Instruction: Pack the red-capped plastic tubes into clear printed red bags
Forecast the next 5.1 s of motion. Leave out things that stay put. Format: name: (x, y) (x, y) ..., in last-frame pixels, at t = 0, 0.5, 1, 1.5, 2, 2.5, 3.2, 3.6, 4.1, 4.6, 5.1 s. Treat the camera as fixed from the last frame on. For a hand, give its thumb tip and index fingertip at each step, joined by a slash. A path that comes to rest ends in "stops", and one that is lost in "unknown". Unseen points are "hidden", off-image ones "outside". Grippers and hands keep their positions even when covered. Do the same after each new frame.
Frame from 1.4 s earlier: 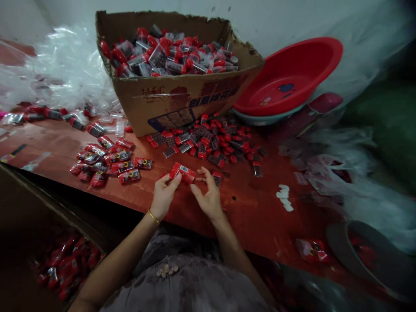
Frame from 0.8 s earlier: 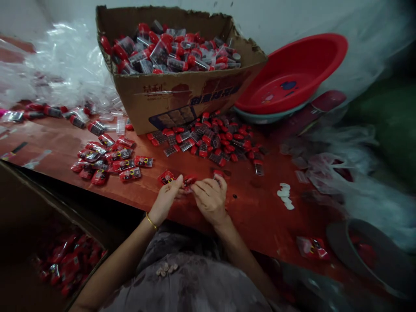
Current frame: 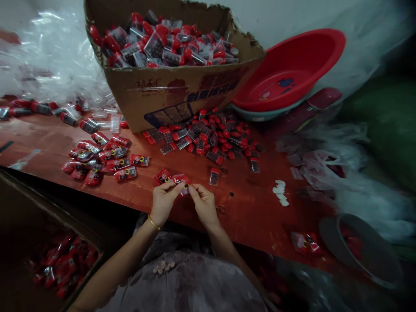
clear printed red bag: (181, 183) (174, 181) (172, 182) (175, 185) (176, 187) (179, 188) (175, 189) (178, 194) (176, 187) (172, 185) (124, 164)
red-capped plastic tube: (214, 177) (216, 177) (209, 192) (194, 206) (193, 210) (194, 209) (193, 214) (194, 209) (184, 198) (176, 192) (122, 165)
left hand: (184, 184)/(184, 185) (175, 180)/(174, 182) (171, 180)/(171, 185) (177, 185)/(178, 187) (175, 183)/(177, 186) (173, 182)/(176, 190) (179, 186)/(179, 189) (182, 190)/(181, 190) (184, 193)/(182, 191) (181, 189)/(182, 190) (137, 161)/(138, 164)
right hand: (189, 187)/(185, 190) (207, 178)/(217, 175) (215, 192)/(208, 195) (201, 205)/(196, 208) (201, 207)/(194, 211) (202, 206)/(195, 210) (201, 212)/(195, 217) (200, 207)/(194, 212) (194, 202)/(187, 207) (186, 200)/(182, 201) (164, 158)/(166, 154)

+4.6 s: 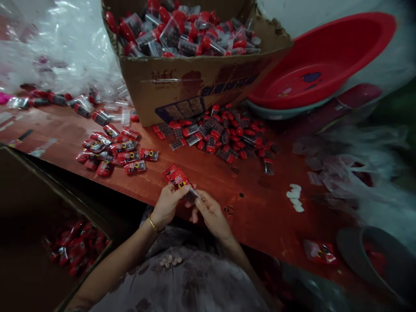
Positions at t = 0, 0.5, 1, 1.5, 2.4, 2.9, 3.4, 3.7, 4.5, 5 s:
clear printed red bag: (181, 181) (133, 157) hidden hidden hidden hidden hidden hidden hidden hidden
red-capped plastic tube: (187, 188) (136, 159) hidden hidden hidden hidden hidden hidden hidden hidden
clear printed red bag: (173, 175) (173, 175) (173, 175) (173, 175) (173, 175) (168, 179) (174, 169) (177, 172) (184, 170) (181, 180)
red-capped plastic tube: hidden hidden hidden hidden (217, 166) (217, 166) (217, 166) (217, 166) (217, 166) (203, 172)
left hand: (192, 185)/(192, 186) (147, 155)/(148, 157) (137, 148)/(142, 151) (162, 162)/(161, 165) (169, 178)/(171, 166) (167, 176)/(161, 164) (171, 169)/(172, 173) (175, 171)/(172, 173) (184, 169)/(181, 170) (177, 171)/(180, 176)
right hand: (195, 197)/(190, 197) (174, 153)/(176, 149) (169, 143)/(167, 136) (208, 170)/(202, 163) (175, 178)/(173, 172) (175, 178)/(171, 174) (176, 171)/(174, 169) (183, 167)/(179, 168) (195, 169)/(188, 170) (205, 176)/(204, 167)

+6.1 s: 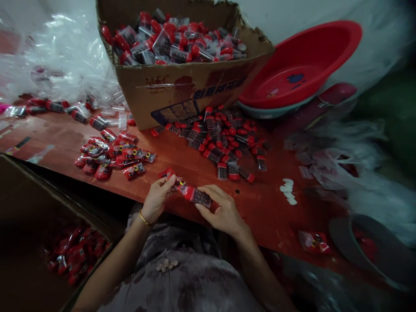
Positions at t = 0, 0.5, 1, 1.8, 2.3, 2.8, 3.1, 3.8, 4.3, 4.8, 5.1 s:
clear printed red bag: (179, 185) (180, 176) (177, 174) (180, 176) (181, 178) (183, 179) (180, 179) hidden hidden hidden hidden
red-capped plastic tube: (197, 196) (195, 191) (188, 187) (188, 185) (188, 186) (189, 184) (183, 184) hidden hidden hidden hidden
clear printed red bag: hidden (166, 176) (166, 176) (166, 176) (166, 176) (166, 176) (166, 176) (166, 176) (166, 176) (175, 165) (176, 165)
red-capped plastic tube: (222, 171) (222, 171) (222, 171) (222, 171) (222, 171) (222, 171) (222, 171) (212, 175) stops
left hand: (177, 175)/(179, 179) (190, 184)/(185, 179) (189, 179)/(188, 180) (182, 181)/(187, 188) (192, 180)/(194, 184) (189, 182)/(193, 192) (183, 184)/(188, 192) (141, 153)/(132, 147) (169, 173)/(170, 170) (174, 168)/(170, 158) (176, 168)/(173, 165)
right hand: (199, 202)/(196, 189) (195, 197)/(196, 183) (187, 194)/(189, 180) (191, 194)/(188, 200) (189, 193)/(187, 201) (189, 191)/(188, 198) (177, 193)/(190, 200) (210, 182)/(211, 171) (193, 182)/(192, 176) (180, 167)/(179, 176) (181, 166)/(180, 178)

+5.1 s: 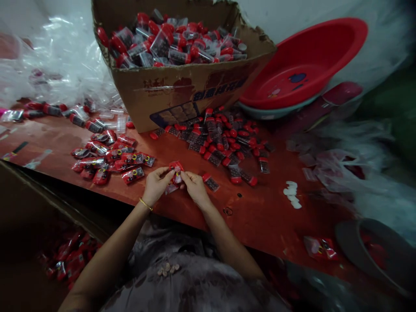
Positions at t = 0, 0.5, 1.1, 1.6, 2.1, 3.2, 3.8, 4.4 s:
clear printed red bag: (176, 172) (178, 176) (183, 177) (188, 183) (192, 181) (183, 179) (178, 179) hidden
red-capped plastic tube: (211, 182) (209, 181) (209, 190) (204, 199) (203, 196) (194, 189) (186, 187) hidden
left hand: (176, 173)/(173, 169) (181, 172)/(175, 178) (183, 174)/(180, 179) (188, 179)/(186, 183) (196, 187)/(192, 184) (192, 180)/(193, 182) (188, 180)/(192, 182) (120, 151)/(129, 152)
right hand: (181, 171)/(180, 183) (202, 180)/(204, 175) (208, 192)/(208, 183) (206, 204)/(203, 191) (202, 200)/(202, 186) (195, 196)/(197, 182) (193, 197)/(191, 189) (221, 176)/(225, 171)

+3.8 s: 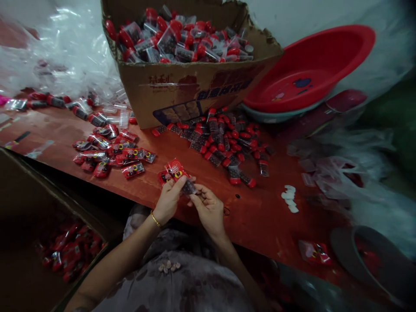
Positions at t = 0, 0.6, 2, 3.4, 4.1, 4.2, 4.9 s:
clear printed red bag: (164, 178) (164, 178) (174, 174) (193, 181) (188, 181) (190, 181) (178, 179)
red-capped plastic tube: (234, 175) (230, 178) (219, 184) (219, 186) (201, 198) (199, 195) (187, 190)
left hand: (188, 177)/(192, 179) (121, 145)/(130, 146) (176, 174)/(178, 168) (191, 176)/(190, 180) (195, 186)/(191, 184) (197, 187)/(193, 185) (190, 179)/(192, 182)
right hand: (191, 193)/(190, 186) (220, 175)/(225, 171) (181, 181)/(180, 177) (219, 193)/(214, 187) (206, 198)/(206, 210) (204, 197)/(202, 207) (192, 195)/(188, 203)

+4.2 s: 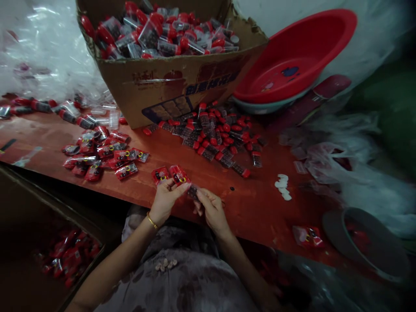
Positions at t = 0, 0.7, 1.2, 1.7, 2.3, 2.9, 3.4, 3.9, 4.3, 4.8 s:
clear printed red bag: (180, 178) (169, 177) (166, 176) (169, 175) (182, 180) (190, 183) (191, 189) (191, 190) (190, 186) (188, 184)
red-capped plastic tube: (191, 191) (179, 186) (172, 186) (173, 185) (184, 192) (190, 186) (191, 191) (191, 192) (189, 190) (186, 188)
left hand: (189, 184)/(186, 181) (182, 176)/(185, 178) (174, 178)/(183, 179) (171, 178)/(179, 179) (185, 181)/(185, 190) (192, 190)/(193, 186) (192, 197)/(194, 187) (192, 196)/(194, 189) (192, 194)/(193, 190) (189, 193)/(191, 192)
right hand: (197, 192)/(196, 203) (185, 191)/(182, 200) (178, 193)/(175, 204) (181, 192)/(176, 198) (194, 187)/(190, 190) (198, 188)/(194, 189) (196, 194)/(192, 192) (194, 195)/(190, 195) (197, 192)/(193, 191) (196, 189)/(192, 192)

